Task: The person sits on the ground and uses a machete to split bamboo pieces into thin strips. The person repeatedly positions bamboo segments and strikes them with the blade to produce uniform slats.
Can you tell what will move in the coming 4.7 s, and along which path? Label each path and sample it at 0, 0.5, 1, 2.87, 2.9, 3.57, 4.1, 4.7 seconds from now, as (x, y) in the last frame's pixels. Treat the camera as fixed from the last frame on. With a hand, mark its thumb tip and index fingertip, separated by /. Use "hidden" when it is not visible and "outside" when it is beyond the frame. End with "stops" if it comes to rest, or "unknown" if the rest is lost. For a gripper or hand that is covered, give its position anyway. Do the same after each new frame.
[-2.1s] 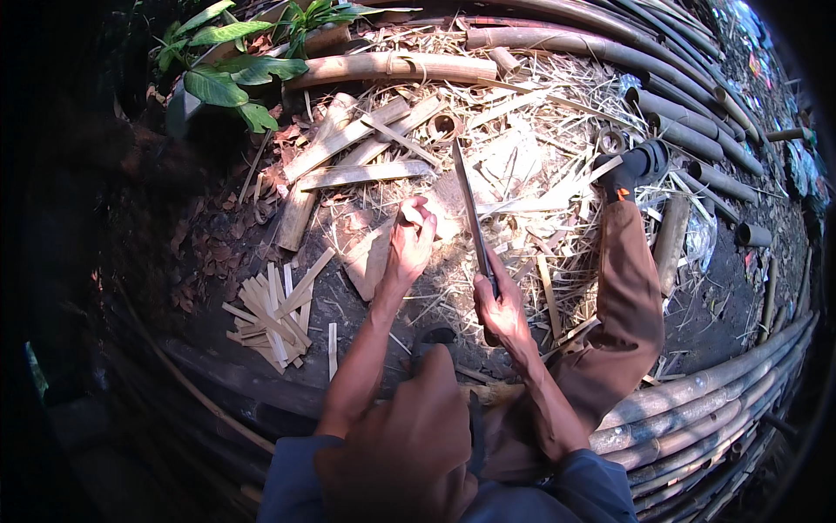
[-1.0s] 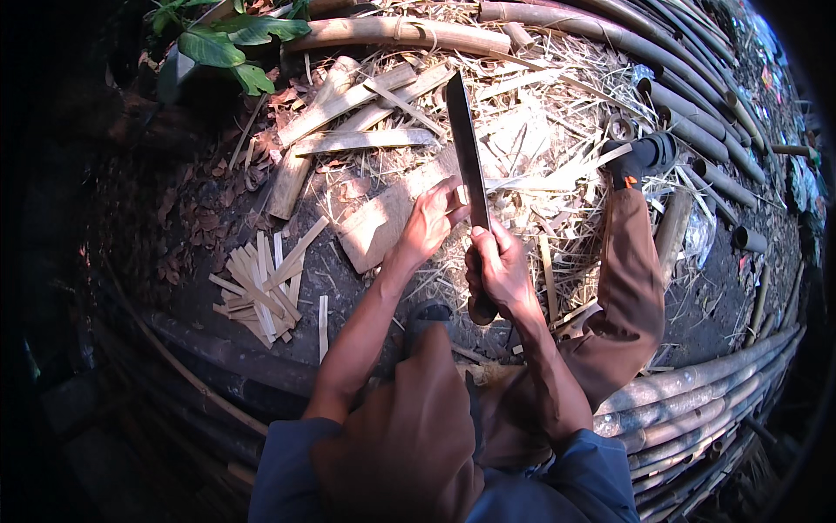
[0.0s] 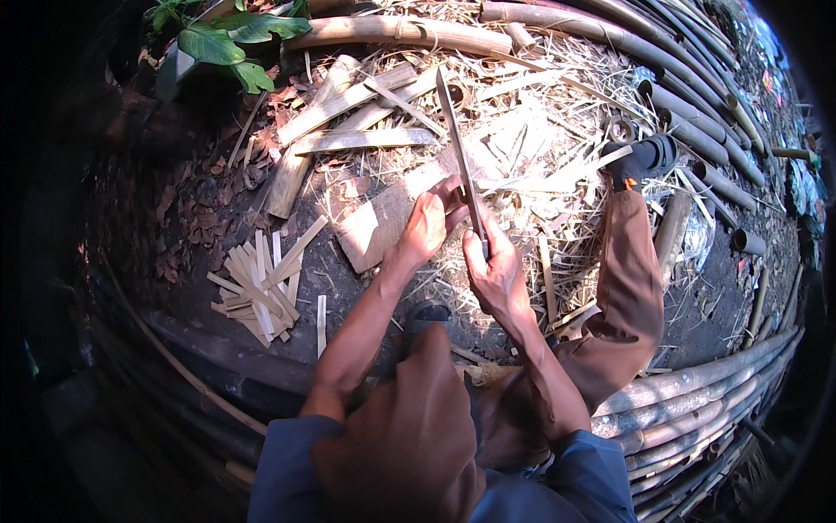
machete: (465, 180) (460, 177) (467, 176) (433, 207) (441, 201) (435, 211) (544, 244) (434, 246)
thick bamboo slat: (456, 196) (453, 194) (449, 199) (445, 248) (448, 226) (422, 200) (399, 180) (399, 180)
thin bamboo strip: hidden hidden hidden (463, 234) (458, 214) (501, 215) (492, 218) (372, 197)
left hand: (441, 190)/(464, 179) (453, 196)/(463, 181) (454, 237)/(430, 194) (425, 249)/(383, 200) (428, 257)/(374, 202) (419, 201)/(418, 190) (460, 218)/(456, 205) (341, 201)/(341, 210)
right hand: (469, 229)/(474, 193) (467, 233)/(472, 194) (470, 230)/(477, 195) (443, 241)/(447, 240) (444, 244)/(448, 241) (437, 244)/(443, 251) (534, 273)/(548, 257) (443, 290)/(449, 260)

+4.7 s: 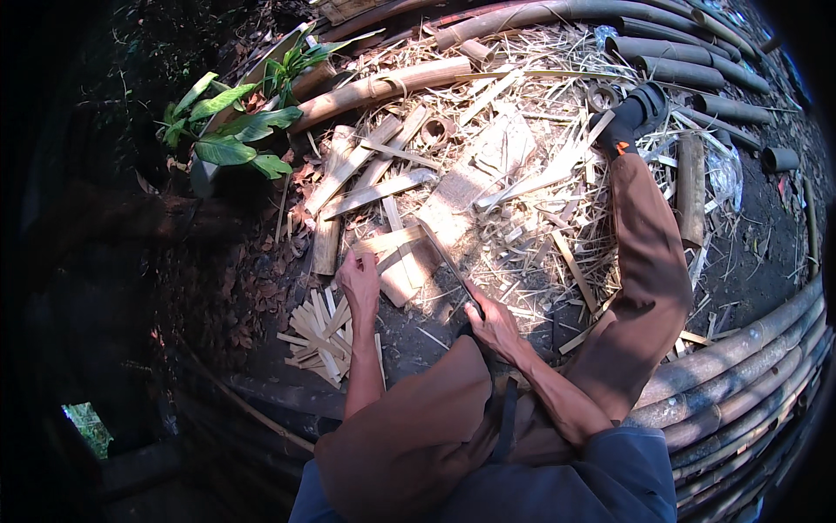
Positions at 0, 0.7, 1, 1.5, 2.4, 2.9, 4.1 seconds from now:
machete: (452, 268) (404, 269) (405, 261) (400, 265) (455, 249) (458, 240) (471, 255)
thin bamboo strip: (389, 241) (402, 237) (398, 239) (399, 240) (390, 227) (391, 213) (408, 238)
left hand: (363, 250)/(367, 257) (364, 248)/(379, 248) (358, 248)/(375, 251) (356, 249)/(373, 252) (337, 228)/(353, 226) (407, 208)/(407, 203) (365, 235)/(378, 229)
right hand: (469, 306)/(470, 278) (438, 302)/(444, 302) (431, 294)/(437, 294) (430, 297)/(439, 295) (469, 276)/(475, 294) (468, 274)/(477, 270) (487, 282)/(497, 290)

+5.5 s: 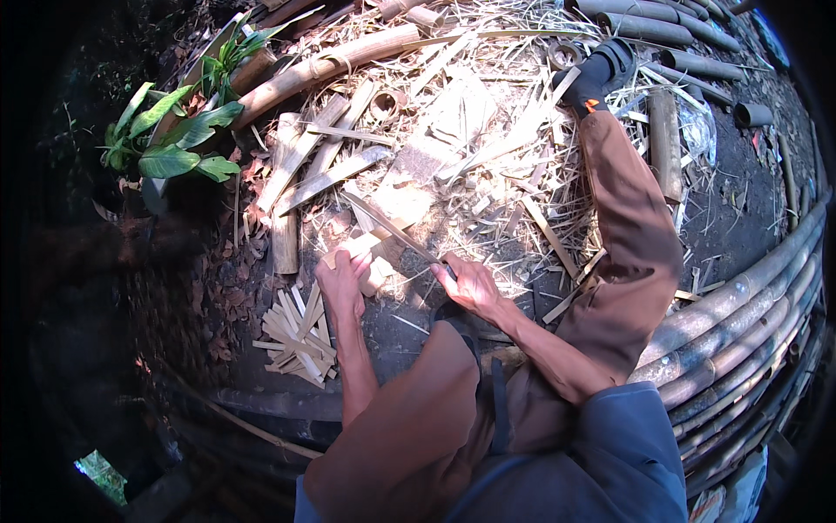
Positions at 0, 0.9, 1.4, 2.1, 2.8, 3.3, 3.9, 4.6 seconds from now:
machete: (402, 237) (437, 241) (489, 206) (386, 254) (452, 215) (502, 114) (443, 195) (407, 186)
thick bamboo slat: (364, 218) (364, 218) (356, 230) (369, 230) (359, 210) (332, 265) (316, 215) (375, 208)
thin bamboo strip: (366, 242) (310, 289) hidden hidden hidden hidden hidden hidden
left hand: (343, 251)/(350, 247) (292, 323)/(293, 313) (377, 210)/(354, 205) (336, 237)/(356, 245) (417, 213)/(412, 205) (392, 313)/(393, 278) (358, 186)/(365, 178) (413, 211)/(395, 192)
right hand: (435, 268)/(451, 273) (451, 259)/(463, 273) (495, 232)/(495, 245) (426, 294)/(434, 282) (460, 255)/(474, 248) (517, 153)/(530, 162) (459, 252)/(465, 220) (433, 212)/(433, 240)

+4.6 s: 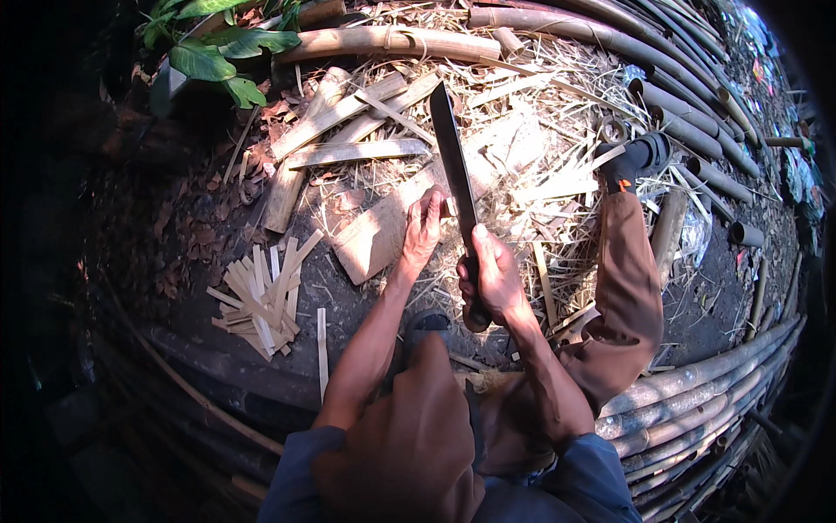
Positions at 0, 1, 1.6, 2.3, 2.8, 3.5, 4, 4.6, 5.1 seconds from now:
machete: (460, 194) (468, 189) (460, 172) (450, 170) (441, 172) (441, 206) (420, 215) (420, 208) (421, 205)
thick bamboo slat: (445, 207) (452, 203) (457, 201) (439, 203) (447, 200) (451, 204) (397, 225) (395, 208) (398, 212)
left hand: (434, 215)/(434, 192) (449, 189)/(455, 204) (449, 188)/(462, 202) (380, 205)/(395, 191) (372, 258)/(382, 255) (376, 262)/(388, 262) (374, 220)/(385, 241) (320, 241)/(339, 224) (427, 217)/(414, 186)
right hand: (477, 229)/(463, 253) (479, 229)/(463, 217) (476, 233)/(469, 210) (470, 228)/(467, 204) (458, 237)/(457, 239) (454, 240)/(454, 256) (432, 252)/(441, 263) stops

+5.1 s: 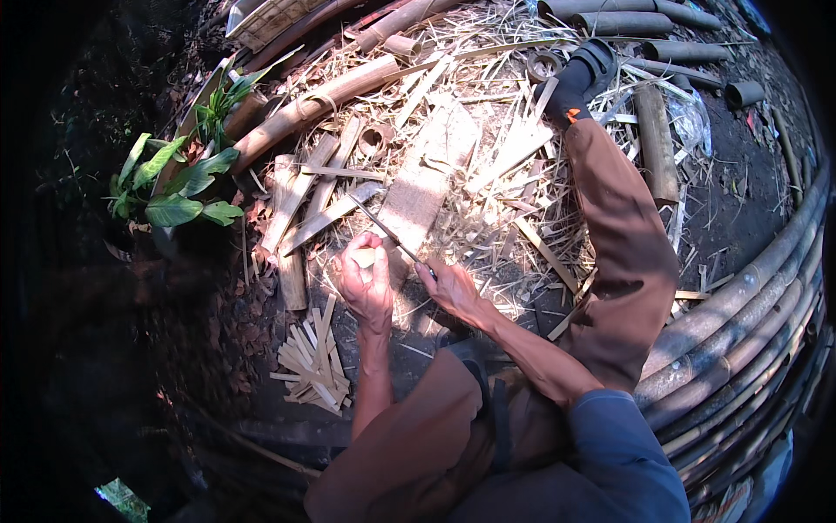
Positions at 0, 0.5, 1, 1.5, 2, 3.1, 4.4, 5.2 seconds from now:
machete: (393, 238) (413, 246) (437, 232) (501, 217) (379, 285) (392, 265) (416, 266) (444, 253)
thick bamboo slat: (367, 258) (381, 252) (383, 236) (385, 231) stops
thin bamboo strip: hidden hidden hidden (407, 193) (379, 245) (374, 244) (375, 269) (378, 250)
left hand: (383, 255)/(356, 235) (388, 252)/(343, 235) (383, 232)/(368, 224) (396, 226)/(401, 224) (343, 274)/(351, 279) (343, 262)/(355, 270) (359, 291)/(365, 292) (349, 258)/(352, 251)
right hand: (420, 271)/(434, 276) (434, 270)/(445, 274) (461, 272)/(470, 283) (510, 266)/(516, 259) (417, 323)/(431, 317) (428, 294)/(443, 293) (442, 295)/(457, 295) (464, 285)/(472, 288)

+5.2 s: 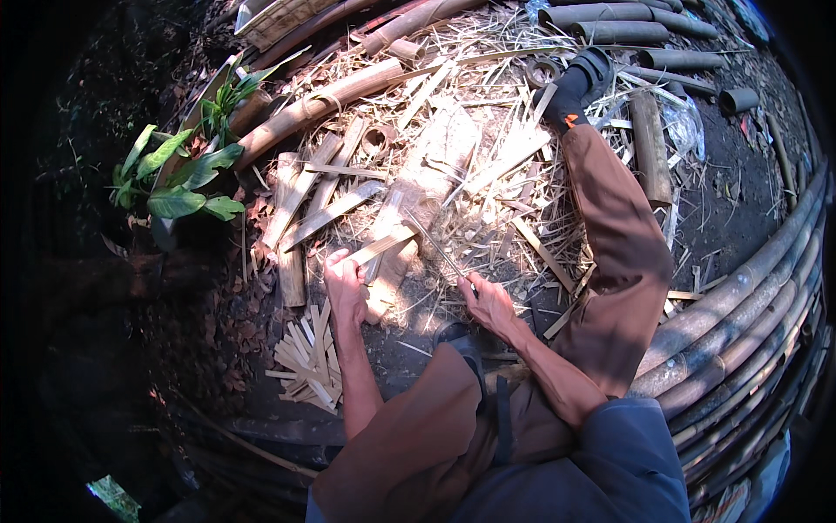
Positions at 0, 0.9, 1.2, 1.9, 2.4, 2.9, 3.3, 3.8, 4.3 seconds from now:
machete: (441, 252) (439, 246) (423, 247) (441, 244) (447, 242) (457, 254) (453, 250) (450, 253) (411, 215)
thick bamboo slat: (387, 220) (387, 220) (387, 220) (387, 220) (387, 220) (382, 249) (389, 252) (348, 232) (381, 225)
thin bamboo strip: (378, 248) (384, 246) (378, 253) (388, 245) (316, 308) hidden hidden hidden hidden
left hand: (349, 256)/(351, 249) (362, 255)/(369, 251) (368, 257)/(374, 250) (368, 248)/(378, 247) (315, 344)/(316, 337) (377, 279)/(359, 271) (387, 275)/(391, 274) (357, 221)/(358, 211) (343, 226)/(370, 202)
right hand: (461, 283)/(468, 287) (453, 271)/(460, 277) (448, 272)/(457, 276) (459, 270)/(468, 278) (463, 265)/(470, 275) (473, 266)/(471, 284) (467, 274)/(470, 287) (465, 277)/(469, 280) (430, 256)/(429, 229)

